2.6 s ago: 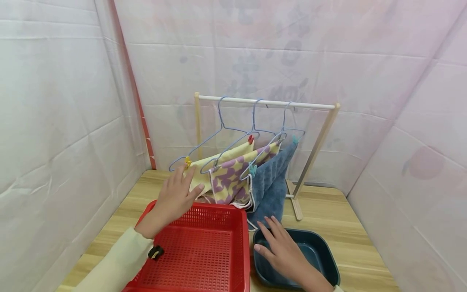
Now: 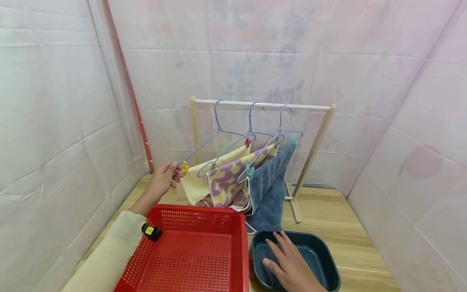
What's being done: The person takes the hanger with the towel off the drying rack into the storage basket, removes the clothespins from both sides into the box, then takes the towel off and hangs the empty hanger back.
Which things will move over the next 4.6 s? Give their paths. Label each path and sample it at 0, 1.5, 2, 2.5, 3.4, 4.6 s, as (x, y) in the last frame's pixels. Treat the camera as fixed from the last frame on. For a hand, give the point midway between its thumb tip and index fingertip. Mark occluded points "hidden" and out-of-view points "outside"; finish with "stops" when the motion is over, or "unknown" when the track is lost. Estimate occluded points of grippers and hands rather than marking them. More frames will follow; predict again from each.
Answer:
blue wire hanger: (219, 131) (195, 120) (184, 128) (178, 137) (153, 164) (139, 193)
pale yellow towel: (203, 174) (191, 171) (183, 179) (178, 190) (163, 217) (139, 240)
red clothespin: (247, 143) (232, 134) (226, 140) (222, 147) (202, 166) (193, 195)
yellow clothespin: (185, 168) (155, 161) (144, 172) (137, 188) (112, 228) (74, 257)
left hand: (183, 167) (149, 158) (136, 170) (128, 187) (98, 232) (56, 261)

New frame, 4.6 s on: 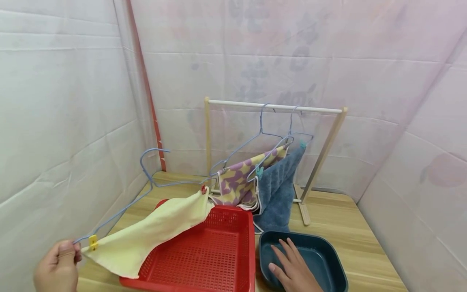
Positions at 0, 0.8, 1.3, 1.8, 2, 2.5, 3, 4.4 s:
blue wire hanger: (154, 186) (177, 190) (188, 190) (194, 195) (195, 193) (193, 191) (195, 191) (202, 196)
pale yellow towel: (152, 231) (177, 234) (190, 241) (191, 245) (192, 244) (192, 247) (194, 246) (196, 248)
red clothespin: (204, 190) (227, 203) (242, 212) (247, 218) (247, 217) (249, 216) (251, 217) (258, 222)
yellow clothespin: (93, 243) (119, 232) (130, 229) (136, 229) (136, 229) (135, 228) (138, 229) (143, 233)
left hand: (78, 245) (108, 231) (121, 225) (127, 225) (127, 225) (127, 224) (129, 224) (135, 228)

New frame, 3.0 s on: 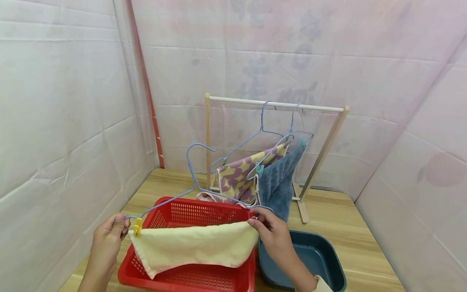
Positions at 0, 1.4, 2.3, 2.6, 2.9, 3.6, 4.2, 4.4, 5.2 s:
red clothespin: (252, 216) (260, 221) (281, 232) (285, 231) (287, 234) (293, 239) (292, 250) (293, 253) (284, 260)
right hand: (256, 220) (263, 227) (285, 236) (290, 236) (292, 239) (296, 244) (295, 257) (295, 262) (292, 264)

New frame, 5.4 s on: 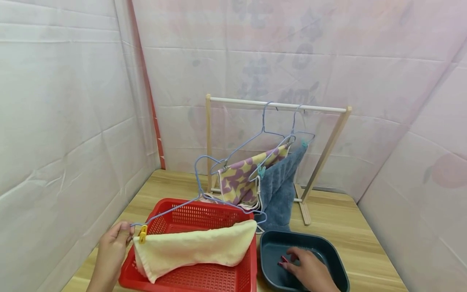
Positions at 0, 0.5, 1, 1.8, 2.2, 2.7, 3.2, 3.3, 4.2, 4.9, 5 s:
pale yellow towel: (196, 247) (196, 248) (196, 248) (195, 249) (195, 249) (196, 250) (183, 251) (179, 252) (161, 260) (217, 242) (217, 242)
right hand: (292, 265) (283, 255) (274, 250) (243, 244) (231, 242) (210, 240) (192, 242) (189, 242) (166, 243) (151, 248) (150, 249)

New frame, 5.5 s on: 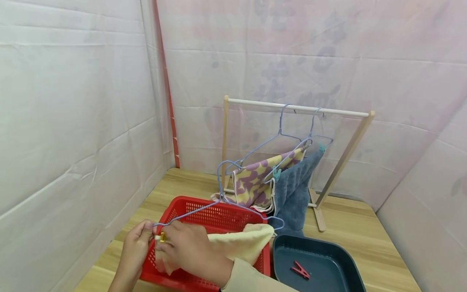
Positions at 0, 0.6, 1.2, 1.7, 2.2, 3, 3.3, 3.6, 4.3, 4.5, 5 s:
pale yellow towel: (230, 243) (230, 243) (231, 244) (230, 244) (236, 244) (208, 250) stops
yellow clothespin: (163, 237) hidden hidden (169, 238) (181, 239) (225, 238) (234, 240) (241, 236) (271, 233) (280, 236) (297, 245)
right hand: (162, 246) (162, 246) (163, 247) (169, 246) (181, 245) (226, 248) (236, 249) (244, 246) (274, 239) (284, 243) (301, 251)

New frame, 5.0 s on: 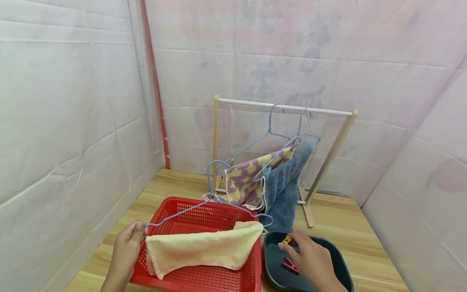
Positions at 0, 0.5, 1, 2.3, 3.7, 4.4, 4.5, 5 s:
blue wire hanger: (212, 199) (212, 198) (213, 199) (212, 198) (212, 198) (213, 197) (213, 195) (204, 189)
yellow clothespin: (287, 240) (294, 250) (293, 254) (280, 251) stops
right hand: (291, 247) (299, 259) (299, 262) (273, 249) (228, 239) (218, 240) (219, 239) (220, 243)

